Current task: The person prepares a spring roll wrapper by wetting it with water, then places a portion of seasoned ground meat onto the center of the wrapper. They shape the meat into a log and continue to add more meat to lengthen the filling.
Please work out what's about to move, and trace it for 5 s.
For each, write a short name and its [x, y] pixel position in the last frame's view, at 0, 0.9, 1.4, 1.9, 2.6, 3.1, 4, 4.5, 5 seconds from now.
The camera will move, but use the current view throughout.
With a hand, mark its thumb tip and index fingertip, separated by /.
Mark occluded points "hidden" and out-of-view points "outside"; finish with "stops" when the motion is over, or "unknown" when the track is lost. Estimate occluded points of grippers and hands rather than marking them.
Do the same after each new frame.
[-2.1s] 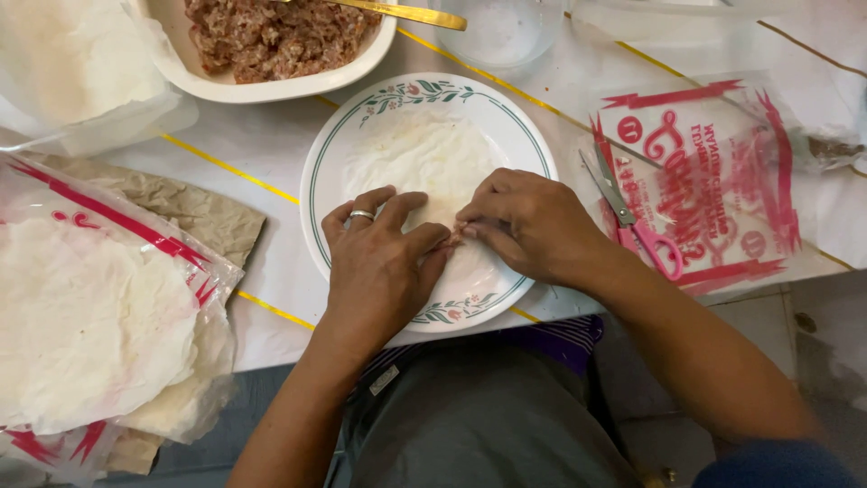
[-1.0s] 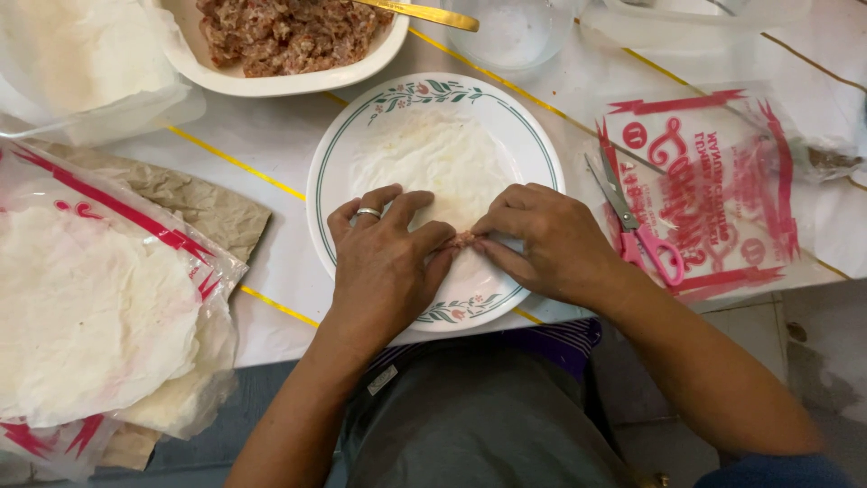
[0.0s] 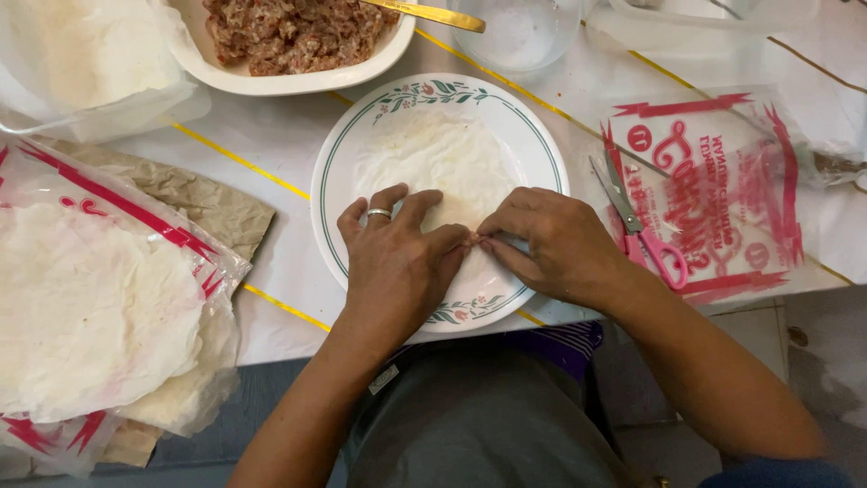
small log of ground meat: [470, 240] [463, 242] [478, 245] [479, 238] [438, 250] [437, 241] [447, 246] [455, 242] [463, 239]
left hand: [459, 246]/[463, 236] [460, 260]/[465, 222] [473, 244]/[476, 236] [471, 247]/[471, 239] [445, 267]/[432, 240] [424, 264]/[418, 234] [443, 248]/[443, 248] [450, 260]/[448, 231] [461, 244]/[456, 240]
right hand: [485, 240]/[477, 226] [483, 242]/[480, 230] [484, 246]/[484, 235] [500, 244]/[495, 238] [274, 3]/[295, 2] [465, 182]/[447, 157] [454, 246]/[453, 245] [477, 256]/[470, 218] [486, 250]/[481, 209]

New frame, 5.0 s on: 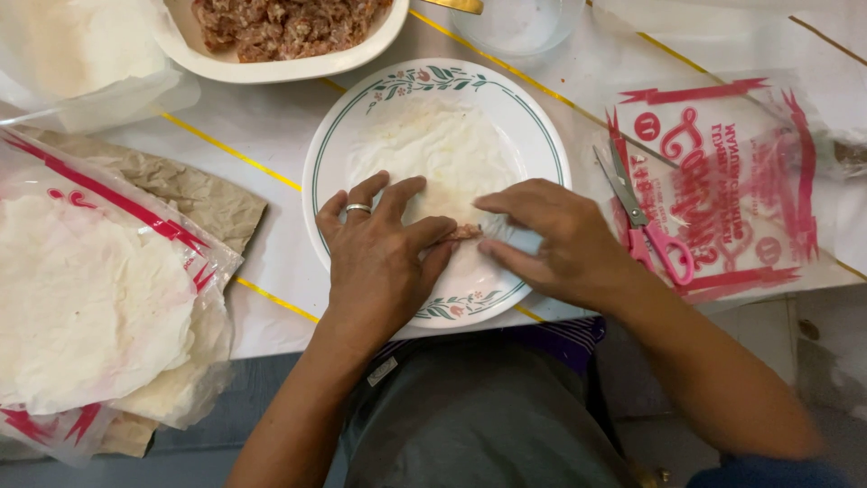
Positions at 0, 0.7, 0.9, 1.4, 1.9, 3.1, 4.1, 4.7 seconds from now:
small log of ground meat: [457, 233] [460, 233] [459, 233] [462, 235] [461, 233] [450, 236] [437, 240] [436, 239]
left hand: [454, 238]/[449, 234] [454, 237]/[452, 236] [455, 237]/[456, 234] [459, 235]/[460, 232] [459, 238]/[457, 235] [447, 249]/[441, 227] [429, 248]/[427, 231] [418, 258]/[416, 219]
right hand: [480, 245]/[474, 202] [476, 239]/[473, 233] [479, 237]/[471, 229] [468, 235]/[467, 224] [488, 242]/[483, 232] [478, 247]/[472, 212] [456, 242]/[450, 233] [469, 241]/[461, 214]

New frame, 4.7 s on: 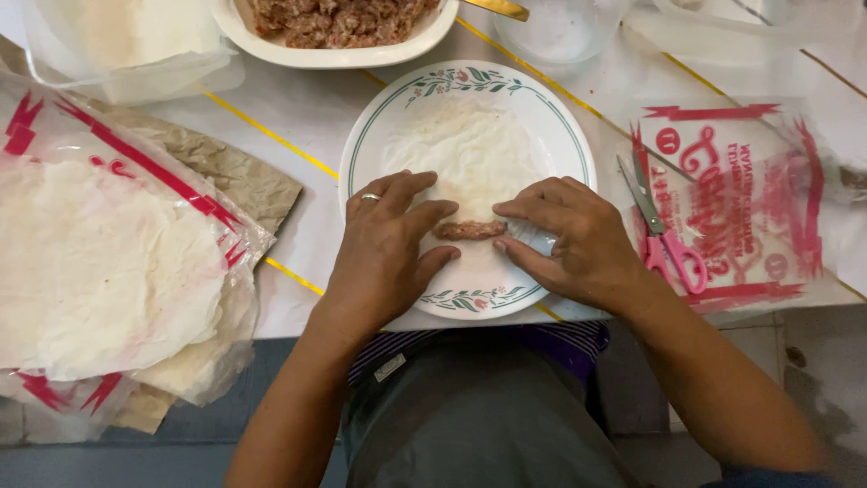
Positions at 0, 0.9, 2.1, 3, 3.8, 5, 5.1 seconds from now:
gold fork: [485, 3] [485, 3] hidden [363, 235] [366, 232] [365, 229] [359, 226]
left hand: [451, 249]/[452, 211] [436, 241]/[436, 214] [230, 11]/[210, 29] [320, 226]/[333, 228] [320, 219]/[336, 223] [301, 218]/[327, 224] [291, 217]/[314, 221]
right hand: [505, 234]/[498, 207] [479, 243]/[475, 223] [497, 237]/[493, 212] [476, 228]/[473, 216] stops

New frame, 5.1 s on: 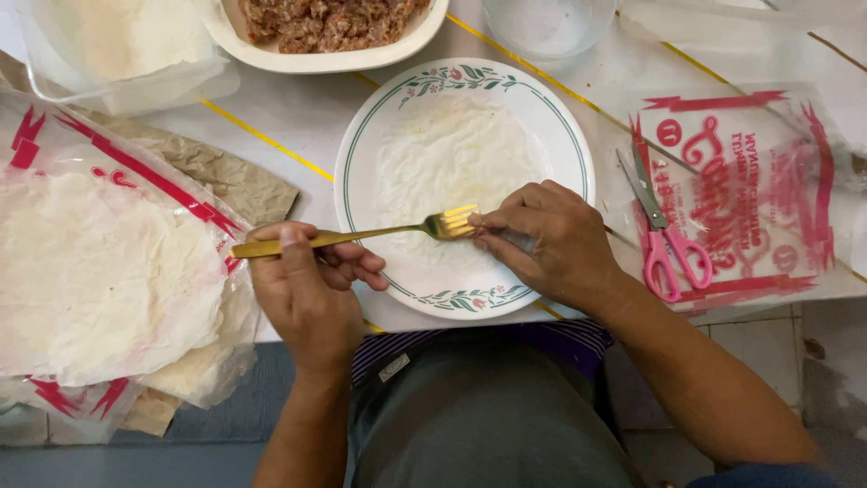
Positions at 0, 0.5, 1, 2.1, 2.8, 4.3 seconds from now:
gold fork: [356, 236] [238, 112] [261, 60] stops
small log of ground meat: [467, 235] [468, 231] [468, 233] [451, 239] [449, 239] [465, 236]
left hand: [287, 231]/[310, 232] [150, 142]/[174, 139] [237, 94]/[206, 94] [421, 262]/[434, 246] stops
right hand: [477, 236]/[474, 217] [476, 248]/[481, 213] [481, 254]/[483, 208] [452, 241]/[448, 227] [453, 244]/[445, 224] [468, 247]/[464, 209]

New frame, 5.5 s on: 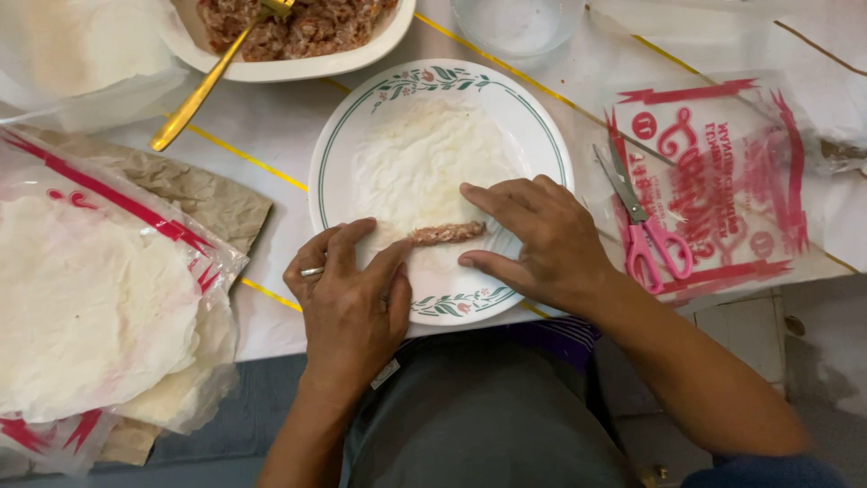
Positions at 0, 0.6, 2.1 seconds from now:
right hand: [468, 249]/[461, 191] [498, 237]/[481, 188] [460, 241]/[455, 222]

